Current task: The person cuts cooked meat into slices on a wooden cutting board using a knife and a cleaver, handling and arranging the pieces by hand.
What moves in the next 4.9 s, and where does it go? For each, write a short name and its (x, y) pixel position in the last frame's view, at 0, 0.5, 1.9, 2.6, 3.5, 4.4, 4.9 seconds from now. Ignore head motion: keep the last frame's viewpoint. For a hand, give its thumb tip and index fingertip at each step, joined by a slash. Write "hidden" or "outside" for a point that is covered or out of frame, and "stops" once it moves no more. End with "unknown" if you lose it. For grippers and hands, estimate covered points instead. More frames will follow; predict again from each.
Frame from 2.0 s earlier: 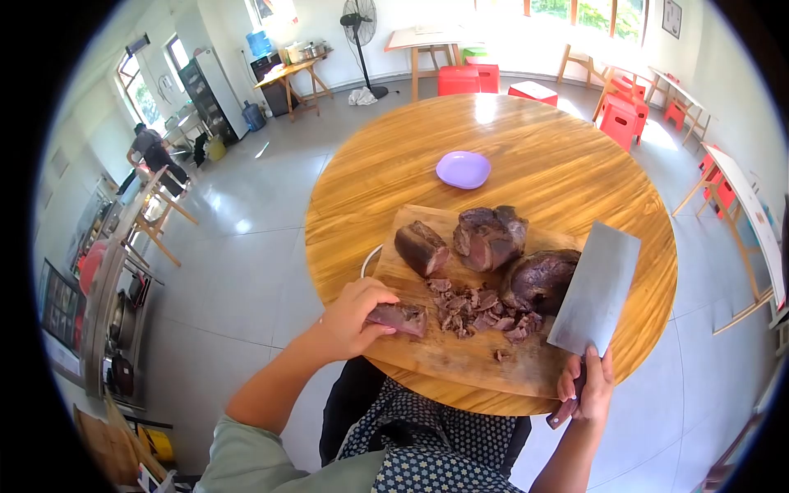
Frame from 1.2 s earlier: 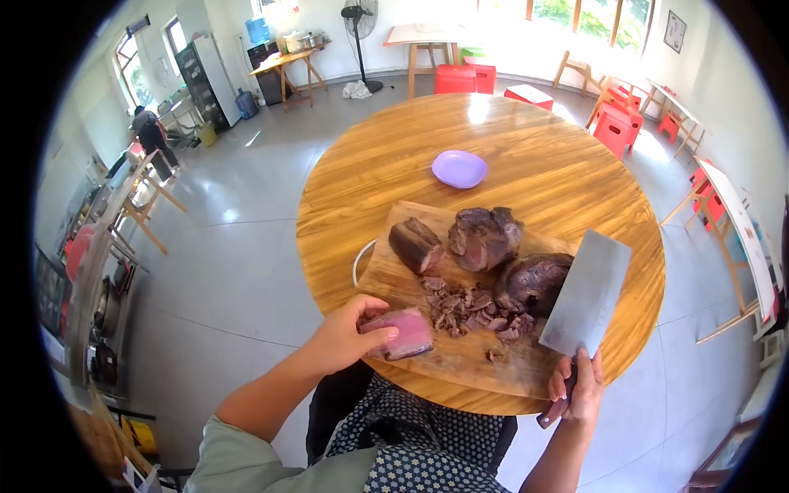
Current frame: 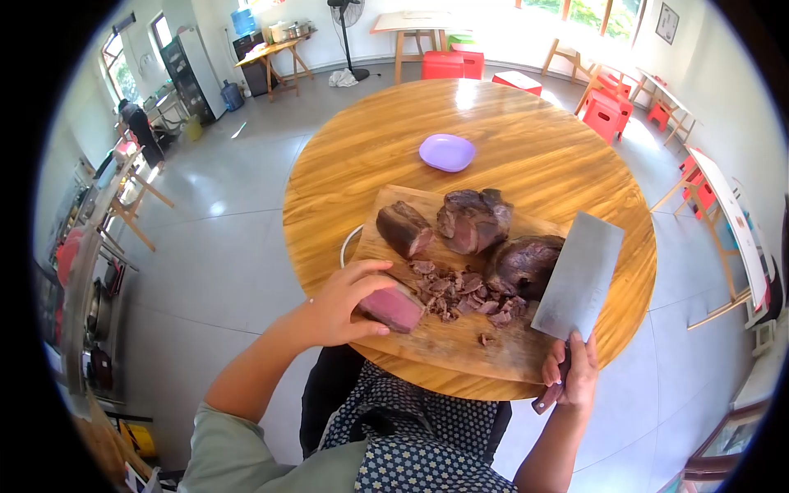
steel cleaver: (576, 291) (573, 289) (574, 289) (574, 289) (451, 326) (456, 326) (439, 339)
pink block of cooked meat: (391, 304) (391, 302) (387, 303) (389, 310) (397, 317) stops
dark-skinned oblong meat chunk: (404, 229) (404, 229) (381, 229) (385, 248) stops
left hand: (386, 332)/(392, 284) (380, 328)/(384, 292) (384, 249)/(383, 193) (388, 338)/(393, 302) (410, 340)/(418, 319) (410, 360)/(416, 326) (410, 345)/(419, 322)
right hand: (580, 332)/(575, 321) (577, 331)/(573, 316) (577, 331)/(575, 318) (577, 335)/(575, 316) (488, 401)/(494, 383) (501, 396)/(502, 372) (510, 409)/(505, 374)

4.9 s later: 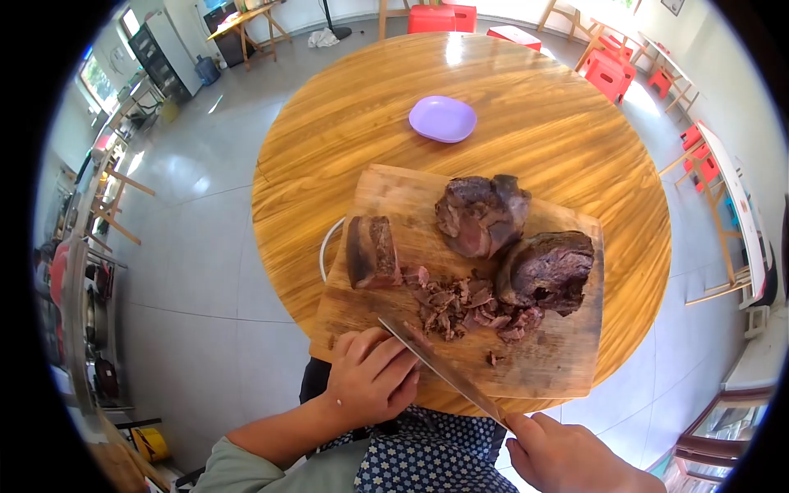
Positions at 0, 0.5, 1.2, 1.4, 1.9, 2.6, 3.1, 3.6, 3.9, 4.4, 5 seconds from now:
steel cleaver: (444, 371) (457, 376) (437, 344) (412, 330) (445, 354) (440, 307) (421, 356) (440, 360) (440, 354) (355, 314) (415, 345)
left hand: (409, 374)/(419, 352) (409, 373)/(419, 349) (405, 369)/(411, 345) (407, 370)/(412, 344) (409, 375)/(417, 350) (404, 375)/(403, 348) (406, 372)/(411, 347) stops
right hand: (521, 449)/(518, 412) (537, 451)/(532, 425) (506, 412)/(516, 394) (481, 393)/(494, 381) (507, 416)/(519, 402) (504, 385)/(521, 373) (494, 423)/(503, 411) (526, 424)/(524, 406) (524, 414)/(519, 397) (425, 374)/(437, 361) (481, 415)/(495, 402)

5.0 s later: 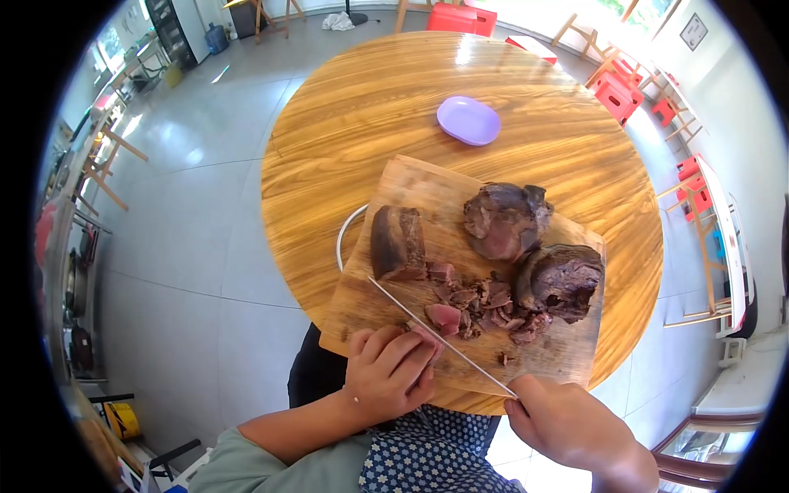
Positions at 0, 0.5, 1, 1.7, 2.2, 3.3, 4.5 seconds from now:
steel cleaver: (444, 341) (462, 364) (381, 316) (439, 347) (439, 359) (444, 295) (422, 351)
left hand: (423, 369)/(434, 343) (425, 366)/(432, 344) (424, 366)/(429, 344) (424, 368)/(427, 348) (422, 368)/(429, 347) (421, 369)/(419, 351) (420, 366)/(420, 346)
right hand: (507, 411)/(518, 398) (545, 420)/(536, 399) (459, 379)/(469, 363) (504, 419)/(521, 408) (517, 422)/(516, 396) (500, 361)/(513, 350) (510, 411)/(497, 385)

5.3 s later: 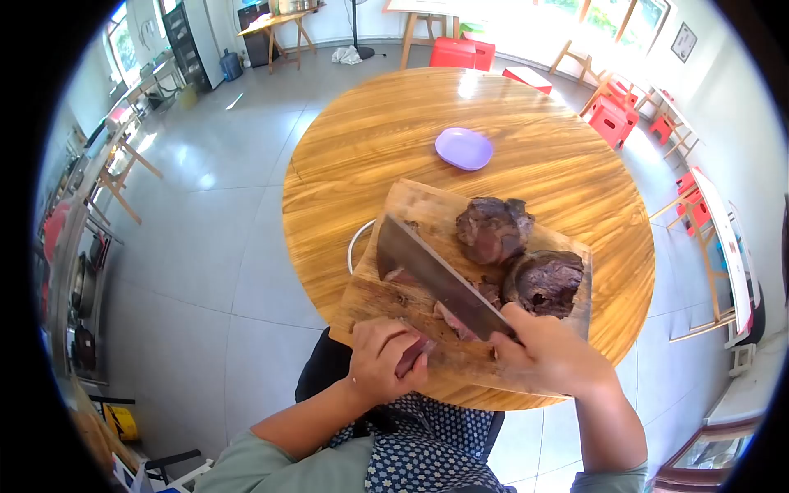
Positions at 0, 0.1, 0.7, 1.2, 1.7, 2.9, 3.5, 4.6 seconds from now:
steel cleaver: (444, 283) (461, 277) (420, 344) (440, 364) (386, 319) (548, 281) (596, 308) (587, 303)
pink block of cooked meat: (408, 351) (409, 354) (402, 344) (403, 338) hidden (400, 355) (447, 370) (447, 370)
left hand: (420, 355)/(416, 337) (420, 356)/(416, 339) (420, 359)/(418, 340) (420, 363)/(416, 345) (416, 358)/(416, 339) (419, 340)/(421, 330) (484, 365)/(495, 358) (421, 326)/(427, 310)
right hand: (496, 339)/(508, 330) (507, 347)/(521, 336) (480, 400)/(493, 392) (515, 418)/(514, 399) (451, 368)/(456, 357) (556, 337)/(551, 335) (588, 348)/(587, 342) (585, 345)/(580, 336)

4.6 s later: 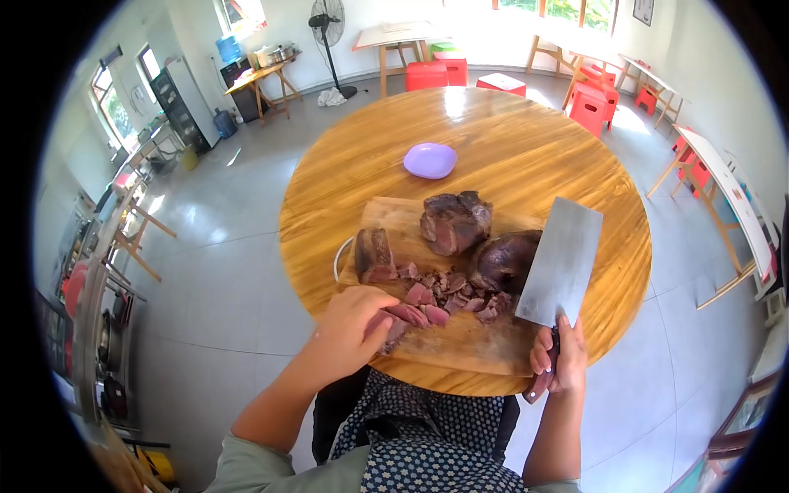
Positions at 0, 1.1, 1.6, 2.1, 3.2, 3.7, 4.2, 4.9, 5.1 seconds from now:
steel cleaver: (558, 274) (560, 275) (563, 276) (563, 276) (557, 276) (543, 280) (527, 290) (403, 328) (397, 330)
pink block of cooked meat: (386, 330) (386, 330) (386, 330) (386, 330) (373, 326) (371, 321) stops
thin pink meat slice: (404, 313) (445, 313) (481, 325) (484, 369) (489, 349) stops
left hand: (383, 312)/(386, 296) (441, 315)/(447, 301) (474, 333)/(483, 314) (473, 377)/(486, 377) (389, 354)/(359, 316) (388, 355)/(381, 335) (388, 336)/(387, 316) (386, 347)/(383, 324) (384, 347)/(383, 329)
right hand: (566, 315)/(559, 308) (565, 319)/(561, 311) (568, 316)/(563, 310) (567, 318)/(561, 309) (569, 314)/(563, 316) (546, 353)/(540, 333) (526, 360)/(524, 349) (475, 375)/(473, 358) (476, 372)/(472, 359)

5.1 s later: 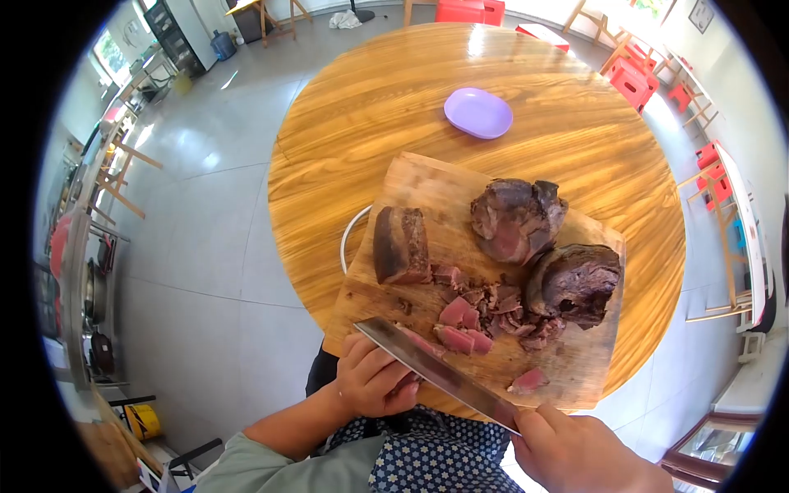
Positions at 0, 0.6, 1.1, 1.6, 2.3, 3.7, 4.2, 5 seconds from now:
steel cleaver: (438, 373) (456, 377) (424, 350) (399, 332) (436, 308) (392, 331) (423, 350) (508, 309)
pink block of cooked meat: (401, 357) (401, 352) (388, 339) (401, 380) (381, 394) (384, 342) (386, 363) (384, 398)
bunch of pink meat slices: (462, 328) (462, 328) (462, 328) (462, 328) (462, 328) (462, 328) (462, 328) (501, 330)
right hand: (532, 443)/(530, 429) (551, 444)/(550, 428) (515, 399)/(506, 374) (467, 393)/(476, 377) (494, 378)/(513, 362) (451, 390)/(463, 372) (482, 418)/(492, 399) (560, 374)/(566, 367)

